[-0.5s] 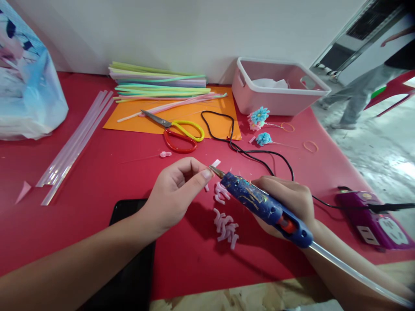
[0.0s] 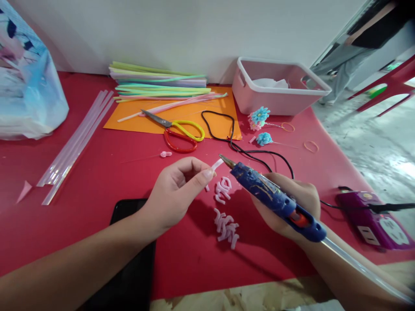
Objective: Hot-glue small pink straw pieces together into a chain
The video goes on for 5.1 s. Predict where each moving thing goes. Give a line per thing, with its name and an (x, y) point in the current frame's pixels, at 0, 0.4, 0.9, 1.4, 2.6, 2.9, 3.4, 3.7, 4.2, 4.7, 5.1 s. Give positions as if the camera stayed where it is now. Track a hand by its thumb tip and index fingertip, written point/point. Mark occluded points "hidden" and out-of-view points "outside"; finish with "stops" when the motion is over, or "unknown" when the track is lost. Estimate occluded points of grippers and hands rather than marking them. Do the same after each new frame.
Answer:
blue hot glue gun: (276, 200) (271, 195) (270, 197) (268, 201) (265, 208) (280, 202) (271, 199) (283, 198) (281, 165) (274, 162) (273, 161)
small pink straw piece: (215, 166) (213, 164) (213, 164) (212, 166) (215, 164) (215, 164) (214, 165) (220, 168) (235, 194) (235, 194) (232, 190)
left hand: (213, 170)/(207, 179) (212, 169)/(207, 179) (212, 168)/(208, 178) (212, 169)/(206, 178) (212, 171)/(205, 180) (209, 170)/(207, 180) (211, 170)/(208, 179) (217, 173)/(212, 182) (234, 197)/(224, 206) (236, 194)/(227, 204) (227, 198)/(226, 187)
right hand: (253, 191)/(257, 194) (251, 189)/(258, 195) (253, 192)/(256, 194) (250, 195)/(252, 195) (250, 201)/(253, 204) (254, 190)/(268, 200) (254, 192)/(257, 195) (249, 192)/(256, 198) (249, 190)/(252, 197) (244, 192)/(249, 185) (244, 189)/(248, 186)

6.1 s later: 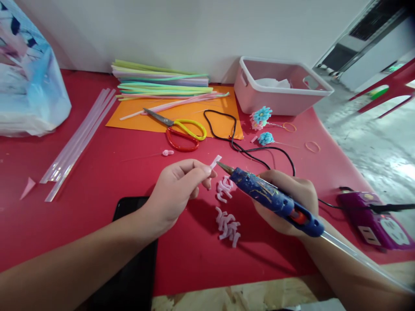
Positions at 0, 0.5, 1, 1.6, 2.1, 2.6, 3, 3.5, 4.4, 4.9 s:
blue hot glue gun: (274, 200) (272, 198) (271, 198) (270, 200) (272, 201) (269, 204) (268, 204) (269, 205) (308, 169) (284, 165)
small pink straw piece: (215, 162) (216, 165) (216, 165) (216, 165) (217, 166) (219, 164) (219, 164) (219, 164) (237, 197) (234, 201)
left hand: (211, 168)/(207, 183) (209, 171)/(207, 185) (209, 171)/(208, 184) (208, 171)/(208, 184) (212, 172)/(209, 184) (214, 172)/(214, 182) (213, 172)/(214, 182) (214, 173)/(213, 183) (231, 198)/(219, 208) (231, 186)/(231, 200)
right hand: (254, 199)/(256, 193) (253, 194)/(258, 192) (253, 195)/(257, 193) (254, 198)/(257, 195) (253, 197)/(257, 194) (253, 199)/(256, 199) (252, 200)/(257, 201) (252, 201)/(256, 200) (255, 185)/(260, 177) (242, 192)/(246, 188)

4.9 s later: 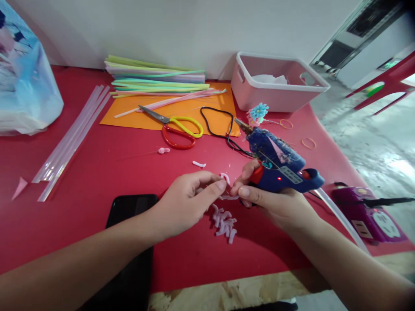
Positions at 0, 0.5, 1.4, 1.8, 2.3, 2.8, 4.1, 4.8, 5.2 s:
blue hot glue gun: (279, 162) (273, 158) (277, 154) (276, 154) (279, 156) (271, 162) (273, 162) (282, 163) (279, 177)
small pink straw piece: (230, 198) (234, 194) (194, 159) hidden hidden hidden (192, 161) stops
small pink straw piece: hidden hidden (206, 180) (206, 180) (216, 181) (227, 184) (227, 192) (225, 182) (227, 184)
left hand: (227, 183)/(227, 197) (229, 197)/(228, 194) (190, 157)/(188, 160) (205, 181)/(198, 176) (212, 179)/(211, 183) (210, 167)/(211, 172) (231, 195)/(227, 193) (229, 187)/(230, 178) (224, 198)/(227, 170)
right hand: (237, 188)/(242, 184) (239, 184)/(243, 176) (244, 177)/(249, 173) (242, 178)/(248, 175) (239, 177)/(246, 174) (231, 185)/(238, 185) (232, 184)/(239, 184) (237, 178)/(245, 180) (225, 193)/(229, 191)

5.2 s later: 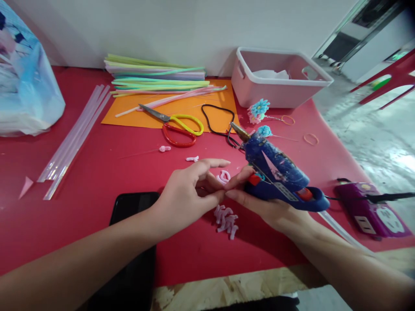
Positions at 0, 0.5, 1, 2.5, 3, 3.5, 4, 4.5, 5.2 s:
blue hot glue gun: (280, 173) (297, 163) (275, 175) (259, 182) (271, 139) (241, 101) (228, 91) (234, 83) (276, 170)
small pink straw piece: (228, 181) (230, 184) (207, 155) (212, 154) (213, 161) (212, 162) (213, 161) (211, 161) (204, 150)
left hand: (225, 195)/(227, 167) (231, 192)/(230, 194) (208, 158)/(206, 169) (209, 159)/(204, 172) (211, 163)/(201, 175) (209, 165)/(201, 177) (208, 165)/(202, 176) (209, 165)/(202, 174) (202, 154)/(199, 170)
right hand: (226, 190)/(230, 188) (237, 178)/(247, 178) (239, 184)/(241, 184) (246, 185)/(243, 181) (249, 149)/(256, 162) (224, 112)/(246, 126) (214, 107)/(235, 115) (217, 105)/(243, 110) (245, 171)/(252, 177)

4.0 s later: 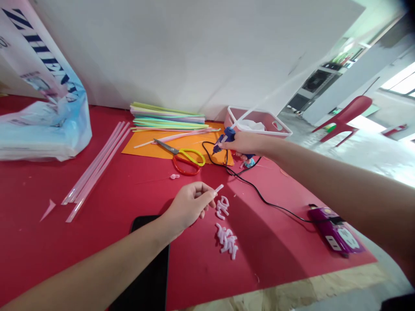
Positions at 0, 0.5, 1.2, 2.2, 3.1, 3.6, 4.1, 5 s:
blue hot glue gun: (227, 137) (232, 135) (265, 196) (255, 210) (257, 209) (256, 209) (256, 210) (255, 214)
small pink straw piece: (219, 188) (217, 188) (212, 180) (218, 182) (217, 184) (218, 183) stops
left hand: (215, 191)/(210, 200) (216, 191)/(211, 199) (211, 183)/(209, 195) (215, 187)/(212, 196) (214, 187)/(211, 197) (215, 187)/(212, 195) (216, 187)/(212, 195) (217, 189)/(214, 196)
right hand: (217, 146)/(232, 154) (220, 147)/(239, 152) (243, 196)/(248, 202) (239, 209)/(240, 208) (240, 209)/(244, 207) (240, 208)/(246, 209) (240, 207)/(244, 207) (239, 212)/(242, 212)

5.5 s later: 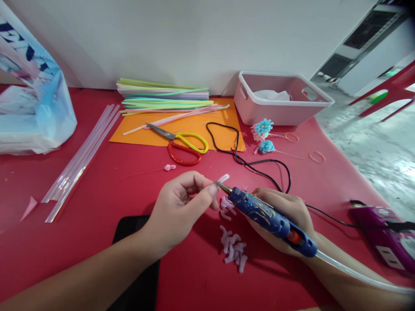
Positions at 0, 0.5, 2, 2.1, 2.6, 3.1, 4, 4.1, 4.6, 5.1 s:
blue hot glue gun: (270, 219) (302, 186) (281, 209) (280, 210) (276, 212) (275, 212) (270, 211) stops
small pink straw piece: (222, 180) (241, 218) (220, 178) (219, 176) stops
left hand: (217, 189)/(210, 199) (232, 220)/(227, 228) (223, 182)/(218, 191) (222, 180)/(217, 190) (220, 182)/(217, 192) (221, 182)/(217, 191) (217, 179)/(211, 190) stops
right hand: (249, 216)/(252, 216) (255, 213)/(259, 196) (260, 203)/(262, 204) (260, 205)/(264, 207) (261, 208)/(262, 208) (258, 209)/(263, 210) (260, 211)/(259, 208) (260, 211)/(258, 207) (258, 209)/(260, 207) (258, 212)/(259, 211)

